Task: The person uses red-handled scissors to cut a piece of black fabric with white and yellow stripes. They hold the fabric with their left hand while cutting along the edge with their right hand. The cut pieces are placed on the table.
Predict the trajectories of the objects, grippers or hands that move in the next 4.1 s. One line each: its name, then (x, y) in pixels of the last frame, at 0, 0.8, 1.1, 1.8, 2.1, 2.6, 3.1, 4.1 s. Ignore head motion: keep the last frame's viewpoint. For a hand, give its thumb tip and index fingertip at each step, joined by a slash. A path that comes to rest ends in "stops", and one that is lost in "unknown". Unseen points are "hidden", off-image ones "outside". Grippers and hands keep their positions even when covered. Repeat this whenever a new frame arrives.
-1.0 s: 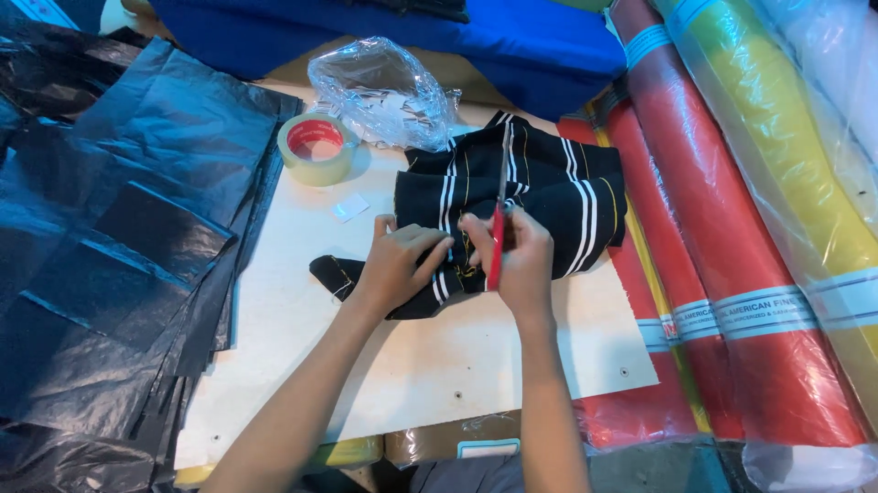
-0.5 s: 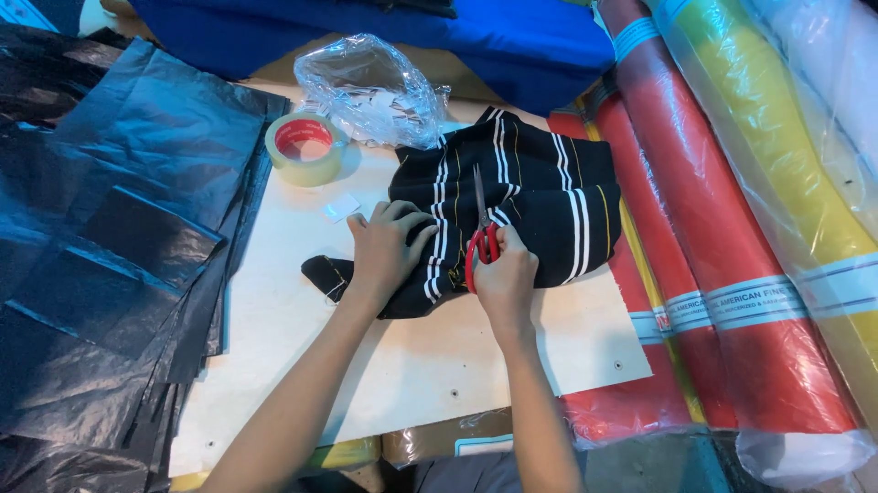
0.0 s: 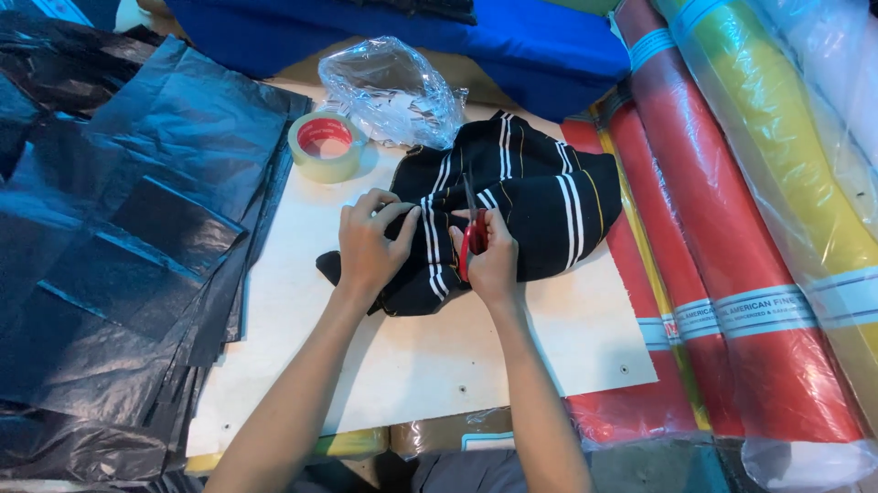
red-handled scissors: (473, 225) (481, 231) (487, 230) (498, 225) (509, 243) (503, 227) (509, 229) (507, 237)
left hand: (416, 208)/(414, 208) (429, 227)/(426, 211) (421, 195)/(419, 189) (443, 227)/(435, 211) (438, 228)/(438, 224) (455, 241)/(455, 235) (446, 219)/(394, 178) (423, 216)/(384, 177)
right hand: (448, 224)/(462, 220) (469, 245)/(479, 240) (470, 240)/(483, 242) (475, 230)/(482, 220) (477, 238)/(490, 247) (481, 225)/(472, 229) (485, 240)/(477, 230) (506, 231)/(485, 253)

